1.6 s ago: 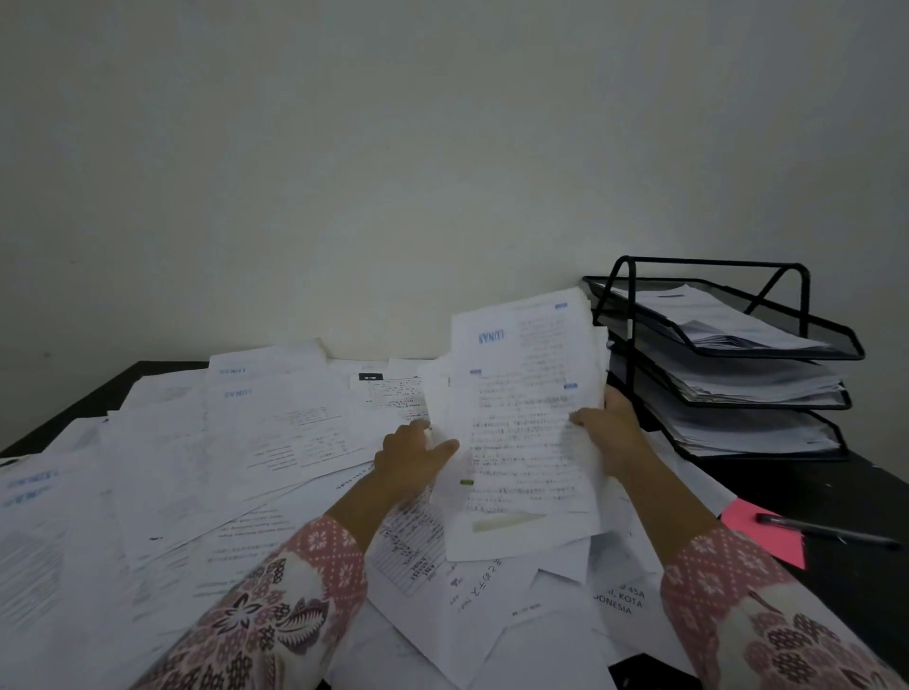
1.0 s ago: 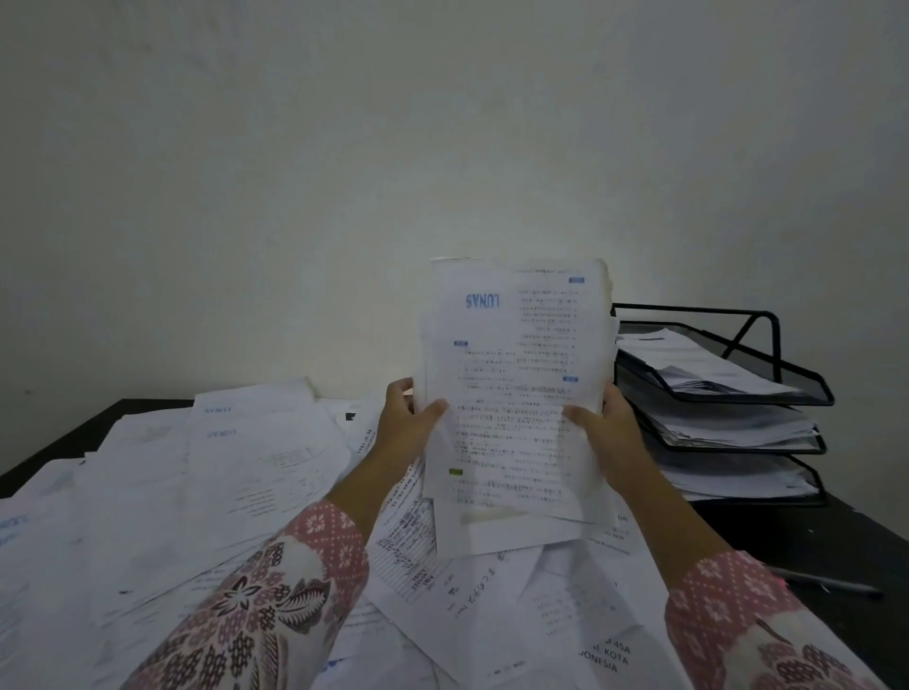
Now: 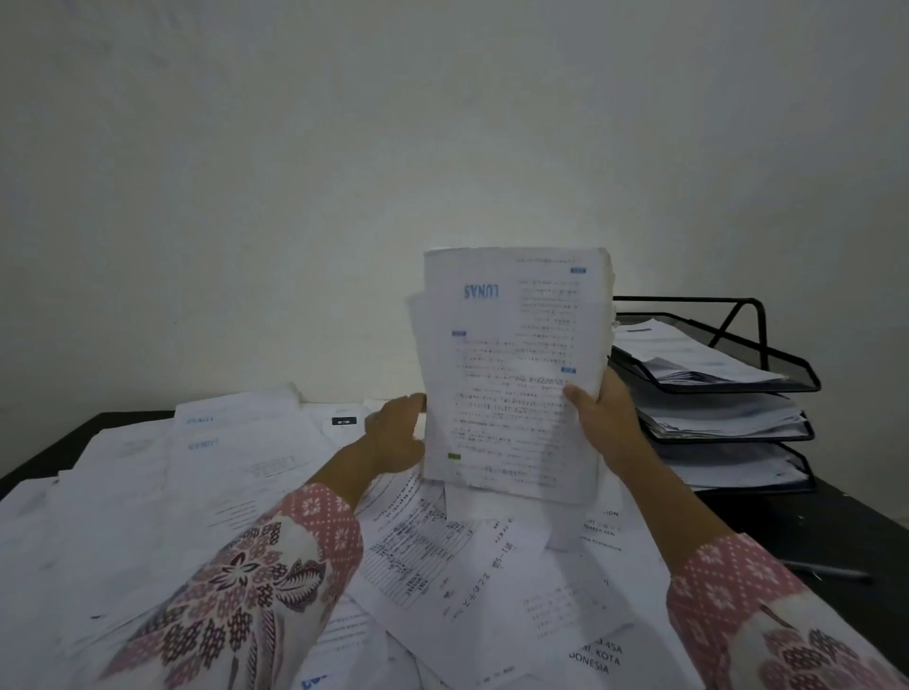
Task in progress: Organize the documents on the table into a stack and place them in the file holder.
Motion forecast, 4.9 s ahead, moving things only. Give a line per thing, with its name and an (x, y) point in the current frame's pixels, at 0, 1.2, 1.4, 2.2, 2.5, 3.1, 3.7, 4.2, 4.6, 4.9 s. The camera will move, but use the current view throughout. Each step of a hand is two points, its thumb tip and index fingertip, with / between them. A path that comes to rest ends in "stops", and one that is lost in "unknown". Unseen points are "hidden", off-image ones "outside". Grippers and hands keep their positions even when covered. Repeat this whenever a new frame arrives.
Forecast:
stack of white documents: (514, 373) (526, 426) (527, 443) (460, 436) (459, 408) (459, 394) (467, 407) (502, 440) (537, 532) (590, 551)
white worksheet with printed table: (447, 569) (358, 475) (353, 489) (445, 431) (446, 399) (455, 395) (467, 409) (505, 443) (547, 538) (602, 556)
left hand: (424, 439)/(429, 407) (297, 455)/(286, 462) (297, 491)/(280, 476) (400, 434)/(381, 422) (406, 412)/(380, 385) (397, 342)/(377, 331) (399, 366)/(394, 359) (438, 373)/(434, 368) (480, 459)/(478, 431) (530, 482)/(522, 463)
right hand: (567, 384)/(569, 360) (577, 431)/(577, 418) (569, 446)/(567, 434) (518, 394)/(505, 404) (509, 381)/(514, 360) (524, 351)/(537, 331) (538, 387)/(549, 374) (582, 373)/(593, 362) (616, 465)/(611, 460) (672, 501)/(669, 501)

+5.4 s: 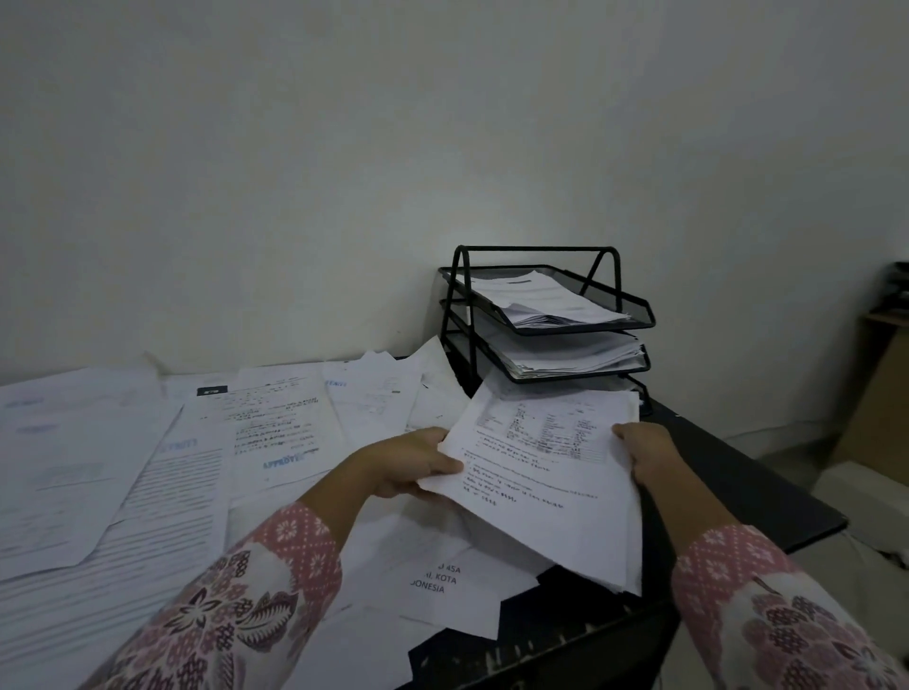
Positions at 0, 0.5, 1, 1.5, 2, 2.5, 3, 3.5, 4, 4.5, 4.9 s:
stack of white documents: (547, 467) (558, 412) (569, 407) (553, 399) stops
stack of stamped documents: hidden hidden hidden hidden hidden (276, 425) (276, 425) (285, 431) (299, 437) (300, 454) (250, 485)
white worksheet with printed table: (547, 467) (559, 411) (568, 407) (550, 398) (552, 398) (555, 397) hidden hidden hidden hidden hidden
left hand: (462, 466)/(468, 450) (502, 439)/(504, 421) (468, 441)/(454, 431) (457, 466)/(446, 444) (457, 464)/(448, 442) (358, 429)/(375, 418) (122, 471)/(132, 455) (141, 473)/(109, 467) (124, 473)/(114, 495) (134, 459)/(114, 465) (122, 483)/(82, 485)
right hand: (614, 432)/(619, 436) (625, 417)/(622, 427) (612, 432)/(620, 429) (595, 397)/(602, 395) (582, 401)/(604, 408) (442, 422)/(443, 417) (308, 440)/(348, 429) (306, 451)/(320, 445) (324, 444)/(333, 429) (314, 475)/(319, 462) (281, 457)/(293, 463)

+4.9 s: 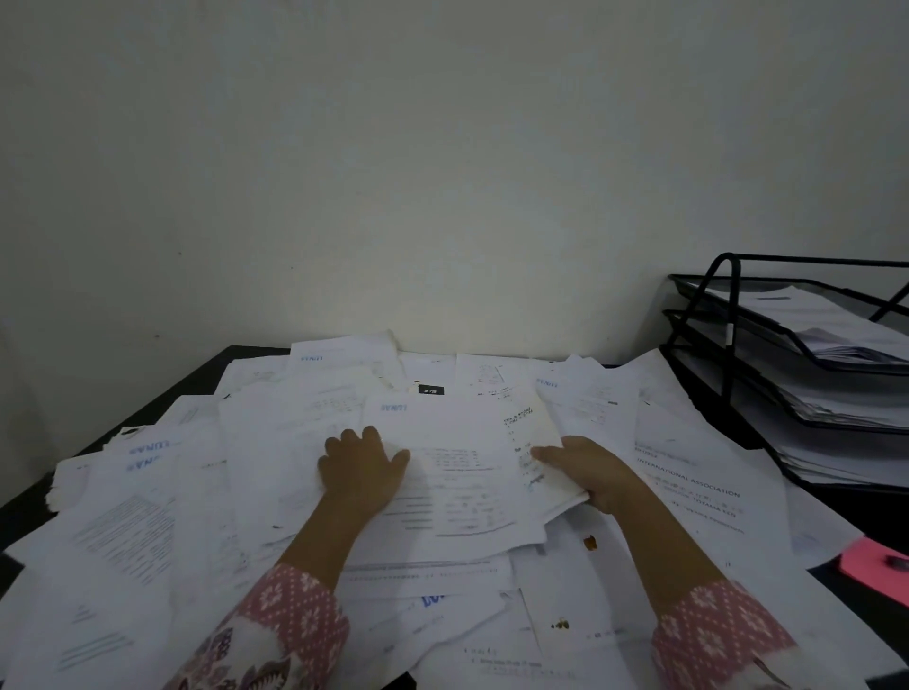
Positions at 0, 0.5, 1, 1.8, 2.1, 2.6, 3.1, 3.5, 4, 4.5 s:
stack of stamped documents: (476, 467) (515, 466) (583, 385) (573, 379) (545, 385) (503, 435) (492, 429) (489, 433) (476, 442) (454, 447)
left hand: (403, 444)/(371, 437) (395, 449)/(365, 437) (453, 417)/(436, 414) (502, 371)/(498, 356) (448, 373)/(457, 387) (369, 443)/(305, 436) (332, 431)/(283, 412) (276, 432)/(254, 425) (327, 419)/(311, 404) (397, 412)/(378, 397)
right hand: (532, 452)/(534, 459) (562, 473)/(571, 452) (641, 426)/(650, 397) (639, 382)/(646, 359) (621, 384)/(614, 381) (563, 431)/(563, 427) (555, 432)/(563, 415) (553, 431)/(561, 414) (545, 432)/(542, 423) (522, 428)/(517, 420)

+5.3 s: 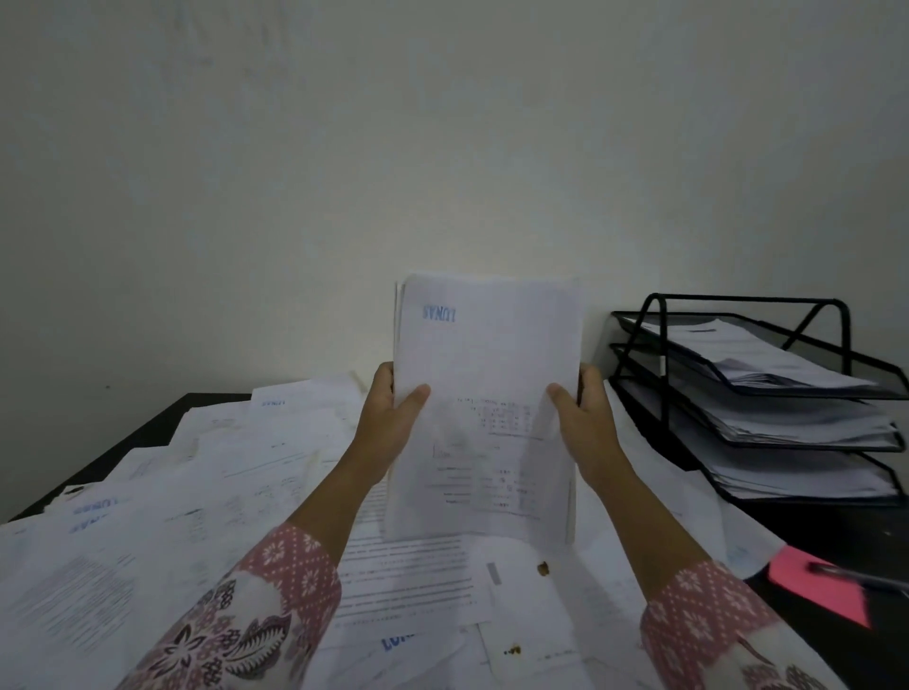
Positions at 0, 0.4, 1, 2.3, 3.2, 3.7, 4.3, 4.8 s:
stack of stamped documents: (486, 410) (500, 409) (614, 468) (804, 465) (788, 420) (768, 415) (754, 414) (754, 414)
left hand: (423, 382)/(414, 367) (441, 375)/(432, 366) (531, 458)/(537, 444) (710, 478)/(712, 462) (740, 439)/(713, 411) (753, 453)/(714, 414) (679, 468)/(668, 423) (419, 487)/(417, 469)
right hand: (553, 382)/(557, 367) (575, 392)/(573, 382) (708, 445)/(706, 428) (891, 499)/(883, 508) (867, 427)/(881, 425) (847, 423)/(854, 419) (772, 422)/(775, 412) (537, 491)/(545, 493)

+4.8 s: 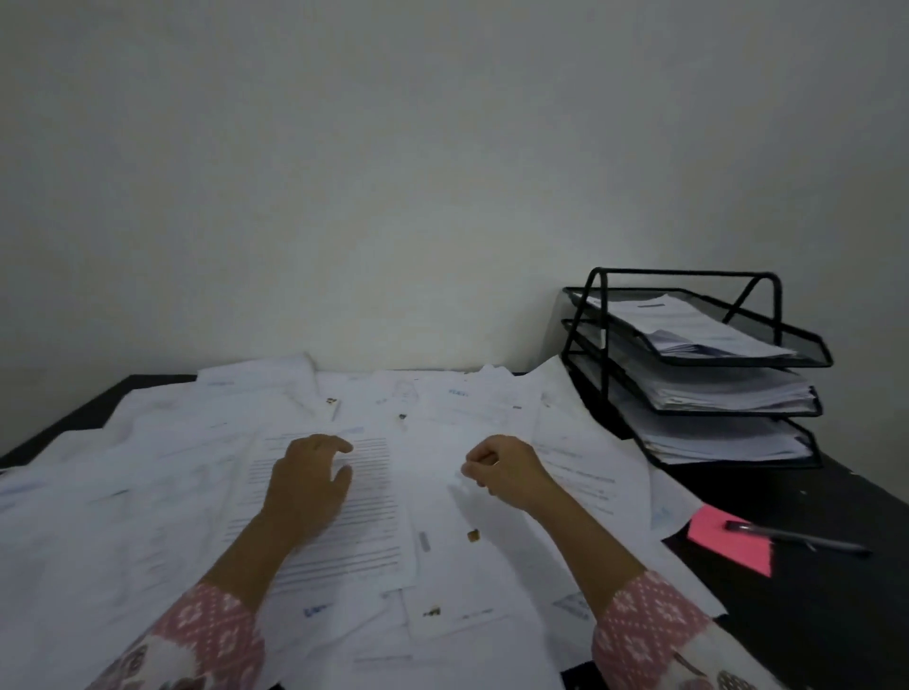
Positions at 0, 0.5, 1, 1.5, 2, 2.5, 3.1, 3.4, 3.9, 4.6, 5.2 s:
stack of densely printed documents: (334, 512) (321, 513) (440, 515) (446, 520) (448, 467) (384, 492) (294, 557) (284, 551) (294, 516) (337, 513) (337, 527)
left hand: (346, 466)/(347, 447) (290, 484)/(251, 463) (289, 486)/(278, 468) (288, 484)/(283, 470) (232, 496)/(216, 474) (208, 460)/(209, 450) (195, 478)/(172, 470) (190, 478)/(161, 450) (192, 484)/(168, 458) (222, 482)/(191, 474) (264, 463)/(249, 443)
right hand: (461, 466)/(469, 468) (353, 518)/(398, 480) (501, 491)/(509, 472) (494, 490)/(508, 480) (507, 453)/(510, 455) (436, 448)/(439, 449) (314, 500)/(349, 477) (321, 494)/(353, 464) (337, 462)/(369, 433) (379, 451)/(389, 448) (377, 465)/(381, 460)

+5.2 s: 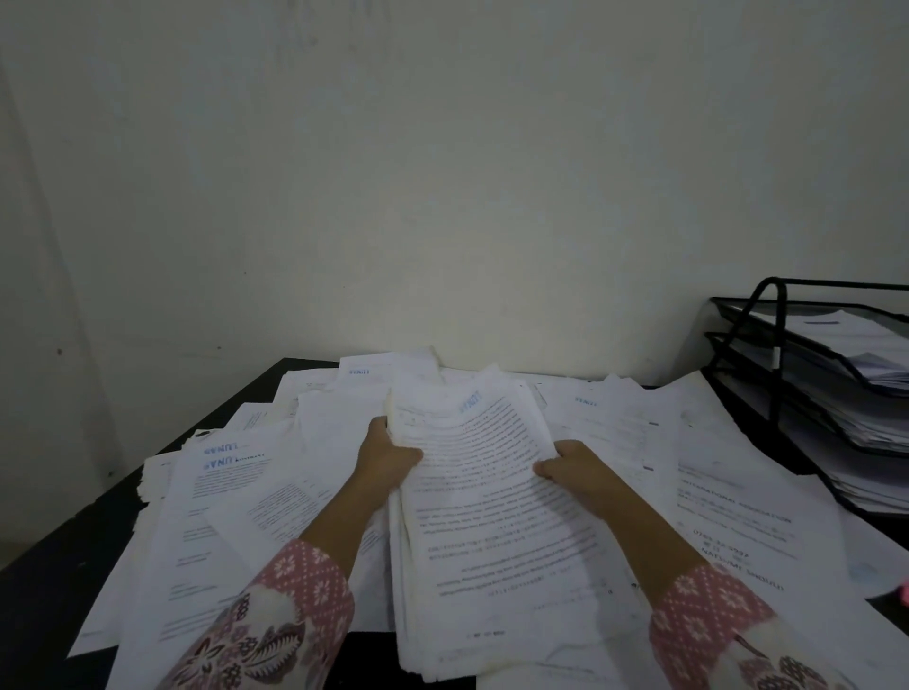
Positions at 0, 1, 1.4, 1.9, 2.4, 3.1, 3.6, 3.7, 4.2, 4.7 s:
stack of densely printed documents: (490, 519) (544, 382) (549, 381) (559, 380) (654, 412) (738, 545) (865, 555) (879, 556) outside outside
left hand: (432, 450)/(414, 430) (465, 294)/(462, 289) (483, 314)/(466, 313) (512, 341)/(488, 333) (596, 344)/(577, 335) (666, 487)/(667, 471) (760, 535)/(767, 507) (769, 532)/(774, 502) (828, 510)/(831, 486) (876, 491)/(829, 463)
right hand: (534, 465)/(533, 460) (629, 317)/(631, 315) (629, 335)/(632, 329) (639, 352)/(636, 351) (760, 360)/(745, 352) (870, 532)/(840, 520) outside outside outside outside

